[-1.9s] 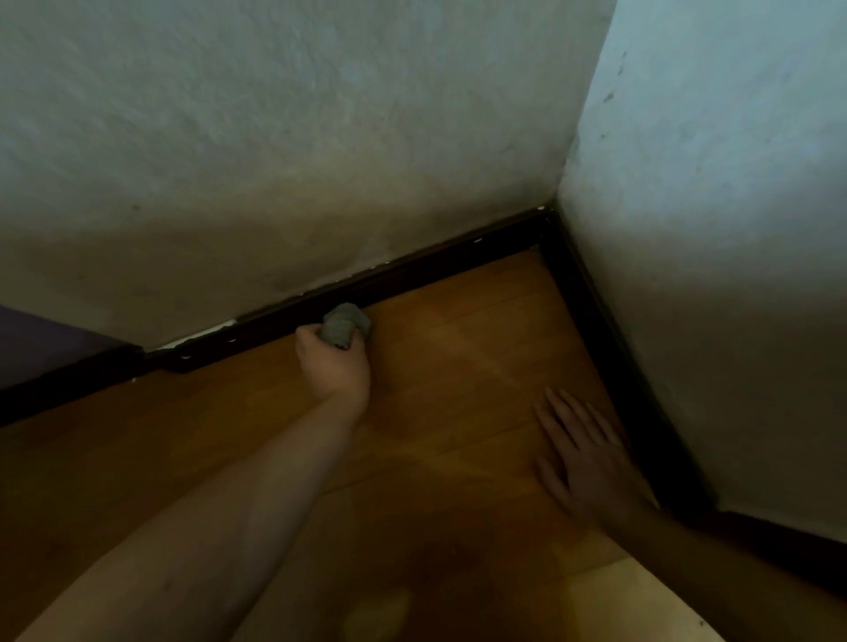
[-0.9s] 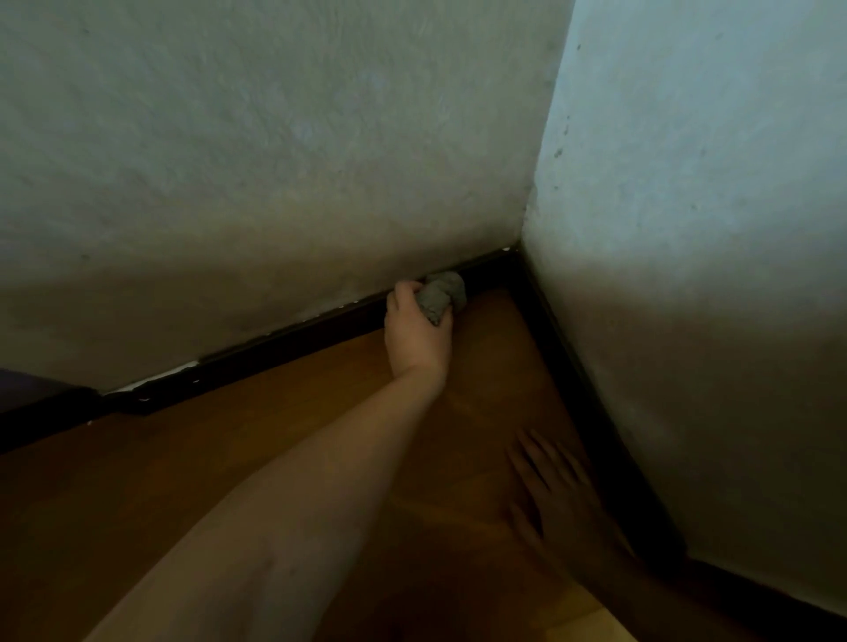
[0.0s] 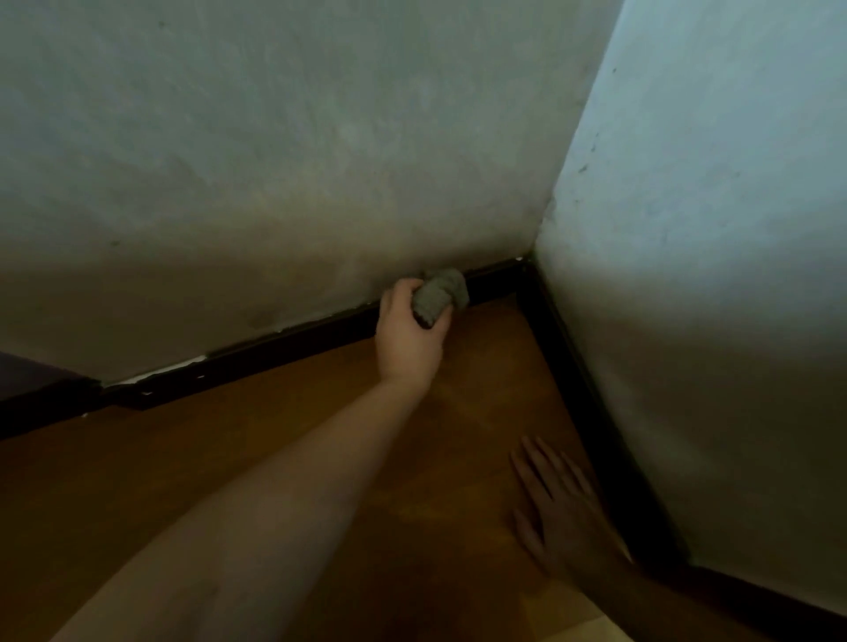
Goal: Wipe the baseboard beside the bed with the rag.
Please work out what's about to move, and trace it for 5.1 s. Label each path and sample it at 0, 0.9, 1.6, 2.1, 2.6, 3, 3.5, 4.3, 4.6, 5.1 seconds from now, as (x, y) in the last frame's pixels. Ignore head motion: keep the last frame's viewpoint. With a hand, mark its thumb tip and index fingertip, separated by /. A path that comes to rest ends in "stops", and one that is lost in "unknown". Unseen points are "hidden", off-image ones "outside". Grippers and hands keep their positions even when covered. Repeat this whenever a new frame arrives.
gray rag: (439, 297) (444, 290) (404, 293) (402, 306) (452, 364) (485, 317) (511, 306) (554, 404) (575, 445) (611, 545)
left hand: (448, 305)/(427, 290) (449, 295)/(424, 286) (408, 302)/(385, 280) (401, 317)/(381, 297) (457, 379)/(444, 344) (489, 329)/(467, 300) (517, 322)/(500, 288) (562, 427)/(556, 392) (575, 468)/(564, 426) (607, 573)/(604, 518)
right hand: (514, 504)/(515, 455) (510, 507)/(514, 447) (529, 601)/(512, 499) (463, 575)/(507, 499) (474, 629)/(512, 574) (481, 632)/(513, 572) (477, 637)/(511, 575) (477, 637)/(509, 575) outside/(561, 615) outside

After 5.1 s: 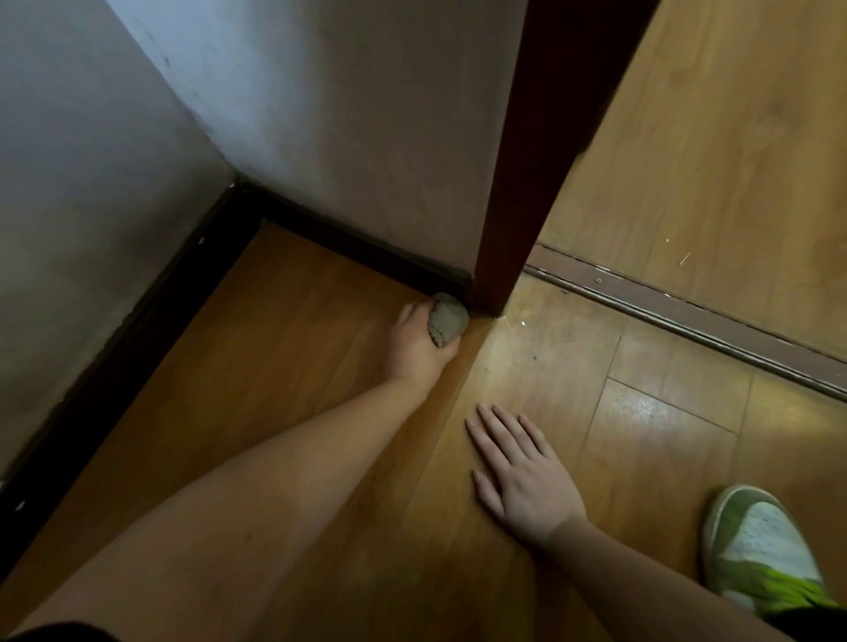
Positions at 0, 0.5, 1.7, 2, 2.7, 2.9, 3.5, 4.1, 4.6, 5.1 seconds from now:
gray rag: (447, 319) (389, 301) hidden hidden (323, 230) (354, 247) (450, 292) (323, 266) (260, 223) (355, 268)
left hand: (456, 336)/(434, 309) (401, 320)/(375, 299) unknown

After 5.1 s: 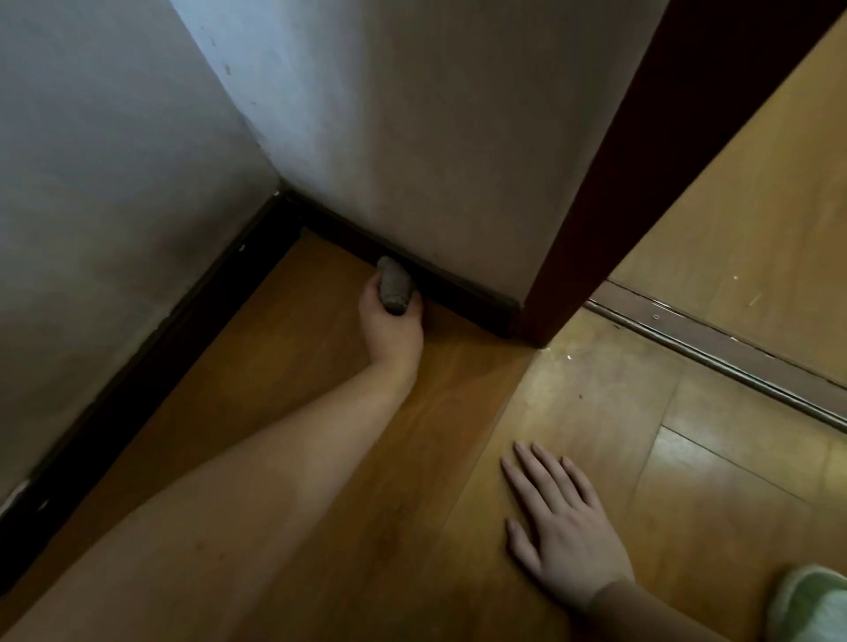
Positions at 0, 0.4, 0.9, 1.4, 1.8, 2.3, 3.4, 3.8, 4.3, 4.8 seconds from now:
gray rag: (394, 286) (489, 342) (460, 361) (424, 457) (411, 572) hidden hidden hidden hidden hidden
left hand: (419, 290)/(386, 272) (506, 355)/(476, 317) (471, 379)/(460, 340) (437, 481)/(422, 434) (437, 615)/(409, 523) unknown
right hand: (507, 521)/(509, 457) (509, 519)/(509, 456) (510, 519)/(509, 454) (511, 515)/(510, 455) (527, 586)/(517, 492) unknown

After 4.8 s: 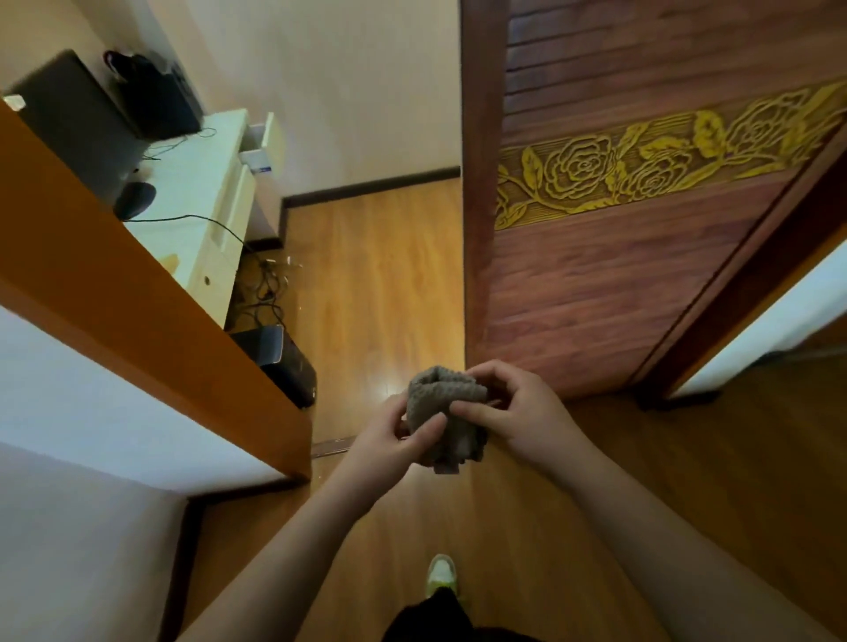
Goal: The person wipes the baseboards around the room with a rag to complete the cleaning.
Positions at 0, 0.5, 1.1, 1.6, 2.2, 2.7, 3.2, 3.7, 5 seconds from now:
gray rag: (446, 416) (534, 365) (795, 424) outside outside outside outside outside outside
left hand: (454, 418)/(443, 395) (523, 334)/(534, 337) (765, 425)/(787, 403) outside (795, 368)/(808, 370) outside outside outside outside
right hand: (453, 407)/(457, 385) (562, 348)/(556, 339) outside/(807, 386) outside outside outside outside outside outside

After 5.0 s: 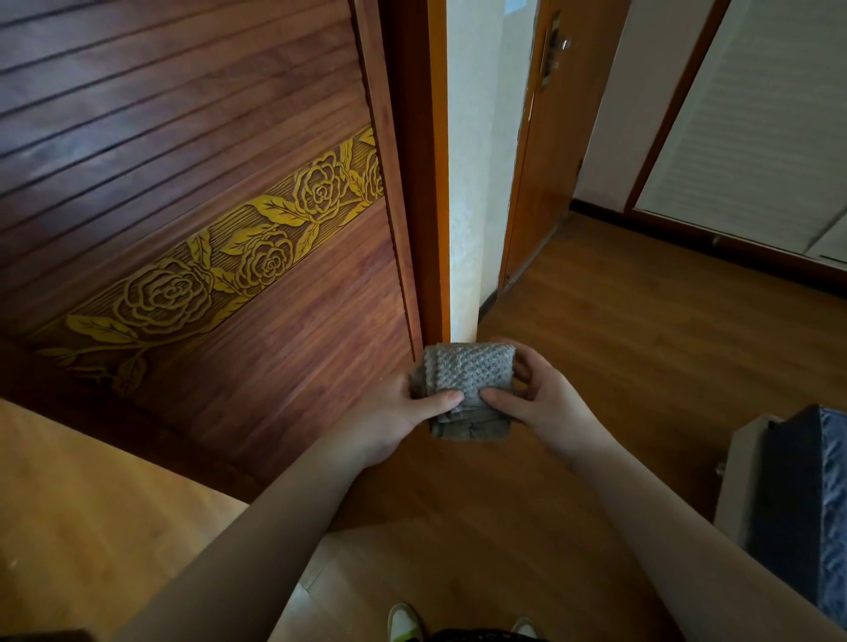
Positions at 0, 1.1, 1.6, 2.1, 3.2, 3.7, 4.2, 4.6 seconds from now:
gray rag: (468, 388) (466, 393) (458, 387) (460, 388) (616, 401) (657, 412) (569, 357) (543, 308)
left hand: (465, 392)/(456, 364) (437, 400)/(460, 404) (458, 395)/(445, 343) (464, 412)/(456, 375) (595, 408)/(585, 369) (565, 377)/(577, 380) (492, 338)/(497, 324) (461, 307)/(465, 290)
right hand: (481, 393)/(488, 345) (498, 371)/(472, 370) (472, 398)/(475, 375) (475, 415)/(472, 363) (602, 433)/(612, 371) (644, 429)/(652, 385) (560, 374)/(571, 335) (529, 320)/(544, 294)

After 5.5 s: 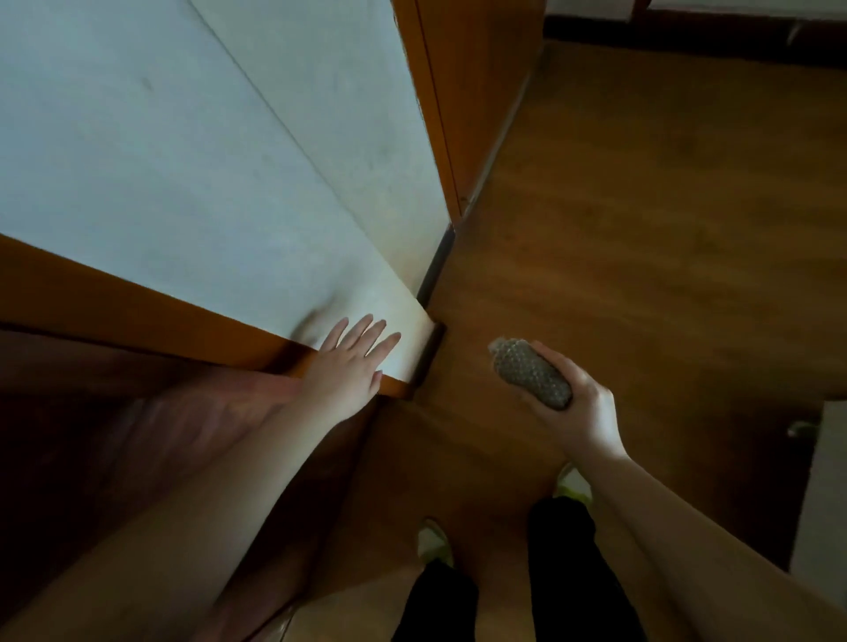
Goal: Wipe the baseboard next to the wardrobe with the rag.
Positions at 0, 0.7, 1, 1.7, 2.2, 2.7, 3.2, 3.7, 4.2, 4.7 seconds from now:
gray rag: (531, 372) (473, 378) (472, 358) (435, 382) (451, 341) (444, 365) (454, 329) (425, 381) (436, 348) (477, 322)
left hand: (372, 377)/(388, 340) (426, 378)/(434, 355) (449, 401)/(450, 380) (448, 444)/(441, 412) (447, 448)/(443, 410) (446, 444)/(444, 409) (447, 444)/(444, 409) (446, 441)/(444, 408) (448, 441)/(444, 408) (451, 429)/(457, 404)
right hand: (516, 397)/(535, 346) (466, 387)/(475, 366) (466, 365)/(473, 348) (437, 393)/(434, 376) (449, 349)/(450, 338) (444, 376)/(444, 359) (451, 336)/(455, 324) (425, 389)/(425, 373) (437, 354)/(435, 340) (473, 327)/(484, 315)

